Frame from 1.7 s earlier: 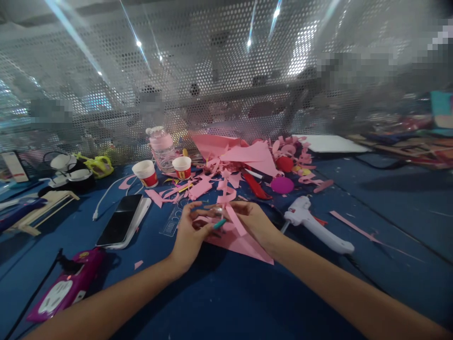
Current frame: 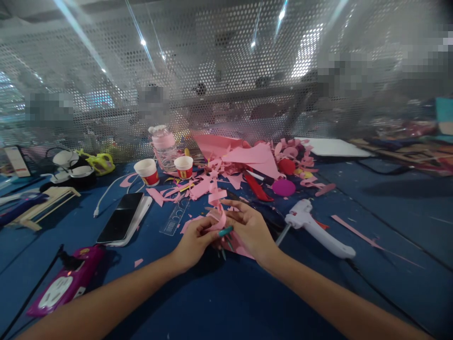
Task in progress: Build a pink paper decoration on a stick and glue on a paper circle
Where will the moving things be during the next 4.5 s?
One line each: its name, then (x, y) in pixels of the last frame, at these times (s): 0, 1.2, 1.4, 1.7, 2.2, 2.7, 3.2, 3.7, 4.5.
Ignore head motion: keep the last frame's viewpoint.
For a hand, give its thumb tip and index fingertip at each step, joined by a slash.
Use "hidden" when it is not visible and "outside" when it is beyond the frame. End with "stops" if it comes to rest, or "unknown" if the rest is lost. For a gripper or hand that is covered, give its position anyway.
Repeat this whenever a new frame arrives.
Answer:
left hand: (227, 230)/(223, 233) (221, 224)/(215, 228) (221, 222)/(216, 226) (221, 222)/(216, 226) (222, 222)/(216, 227) (223, 224)/(218, 229) (221, 222)/(216, 227) (220, 228)/(219, 233) (224, 231)/(221, 236)
right hand: (221, 215)/(223, 204) (231, 203)/(229, 187) (230, 206)/(231, 187) (232, 205)/(231, 198) (289, 182)/(278, 174) (251, 201)/(232, 185) (246, 232)/(234, 219) (221, 226)/(215, 215) (218, 228)/(206, 212)

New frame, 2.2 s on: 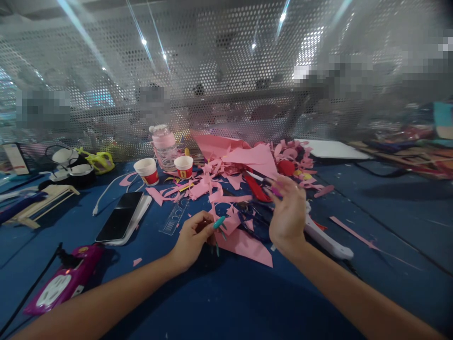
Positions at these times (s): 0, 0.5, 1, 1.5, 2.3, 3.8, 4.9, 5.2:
left hand: (221, 222)/(215, 227) (223, 224)/(217, 228) (221, 222)/(215, 226) (219, 228)/(218, 232) (223, 231)/(220, 236) (212, 215)/(210, 205) (209, 210)/(209, 204) (211, 211)/(211, 205)
right hand: (289, 183)/(278, 174) (251, 202)/(232, 185) (245, 232)/(234, 219) (220, 226)/(214, 215) (218, 227)/(206, 212) (212, 227)/(213, 219) (218, 221)/(214, 216) (217, 222)/(214, 215)

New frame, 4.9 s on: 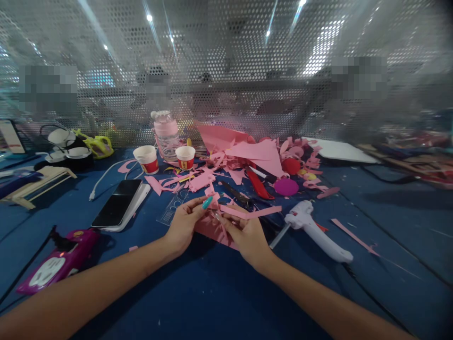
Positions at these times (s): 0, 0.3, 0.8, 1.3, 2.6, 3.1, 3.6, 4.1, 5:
left hand: (210, 204)/(210, 197) (212, 204)/(212, 198) (209, 203)/(210, 194) (212, 206)/(206, 196) (212, 206)/(209, 196) (212, 205)/(209, 191) (210, 202)/(210, 196) (214, 207)/(214, 211) (212, 207)/(211, 196)
right hand: (219, 215)/(215, 210) (218, 216)/(214, 209) (218, 215)/(215, 207) (214, 219)/(214, 213) (215, 220)/(214, 212) (215, 221)/(212, 211) (216, 217)/(212, 209) (215, 220)/(211, 207) (213, 224)/(210, 214)

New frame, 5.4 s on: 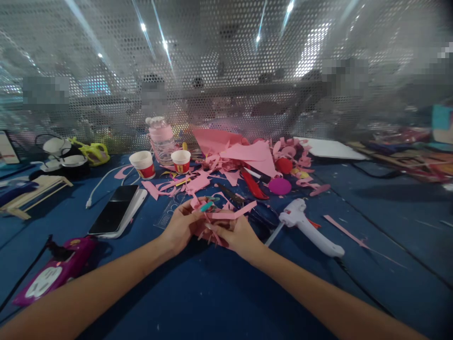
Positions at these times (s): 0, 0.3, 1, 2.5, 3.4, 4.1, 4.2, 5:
pink stick with looped paper strip: (202, 209) (201, 209) (200, 208) (209, 204) (208, 205) (212, 205) (212, 205) (217, 203)
left hand: (208, 209)/(207, 196) (208, 208)/(207, 195) (205, 206)/(205, 197) (205, 204)/(205, 199) (218, 228)/(215, 201) (218, 230)/(211, 199) (218, 230)/(210, 199) (188, 200)/(199, 198)
right hand: (206, 226)/(203, 215) (207, 226)/(205, 216) (204, 227)/(203, 225) (210, 218)/(213, 213) (209, 222)/(218, 213) (211, 227)/(220, 214) (212, 226)/(220, 214) (215, 214)/(228, 209)

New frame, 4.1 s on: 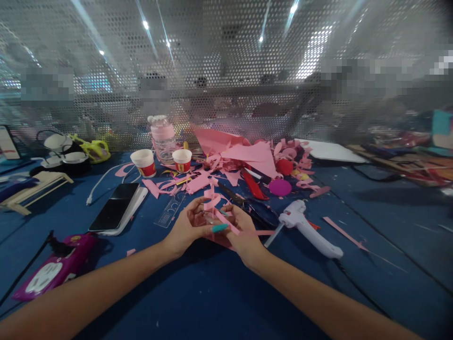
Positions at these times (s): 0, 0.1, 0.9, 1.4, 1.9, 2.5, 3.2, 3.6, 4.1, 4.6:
left hand: (219, 229)/(212, 199) (219, 229)/(211, 199) (190, 198)/(200, 197) (208, 209)/(202, 201) (204, 204)/(199, 201) (206, 207)/(196, 202) (206, 207)/(203, 201) (205, 207)/(198, 206) stops
right hand: (212, 226)/(221, 214) (212, 225)/(221, 214) (216, 213)/(229, 208) (220, 210)/(230, 204) (215, 213)/(217, 210) (207, 225)/(212, 218) (213, 213)/(214, 213) (211, 216)/(212, 216) (209, 218)/(212, 218) (209, 219)/(213, 222)

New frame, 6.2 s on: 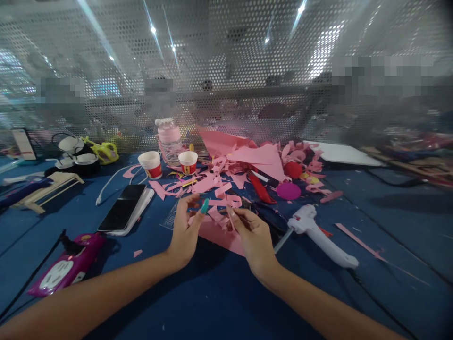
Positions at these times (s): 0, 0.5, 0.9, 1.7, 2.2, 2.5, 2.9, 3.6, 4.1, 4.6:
pink stick with looped paper strip: (226, 200) (223, 202) (222, 204) (223, 204) (220, 206) (214, 207) (215, 207) (218, 204) (216, 206) (208, 205)
left hand: (203, 207)/(199, 196) (213, 216)/(208, 195) (215, 220)/(211, 199) (214, 219)/(213, 199) (220, 216)/(223, 212) (219, 216)/(223, 213) (216, 211)/(218, 217) (217, 213)/(221, 211) (219, 216)/(222, 208) (211, 209)/(213, 207)
right hand: (228, 211)/(225, 212) (227, 212)/(224, 214) (226, 213)/(224, 213) (226, 214)/(224, 213) (225, 214)/(223, 214) (218, 220)/(215, 218) (219, 219)/(218, 218) (222, 217)/(220, 215) (220, 219)/(218, 218) (238, 207)/(233, 210)

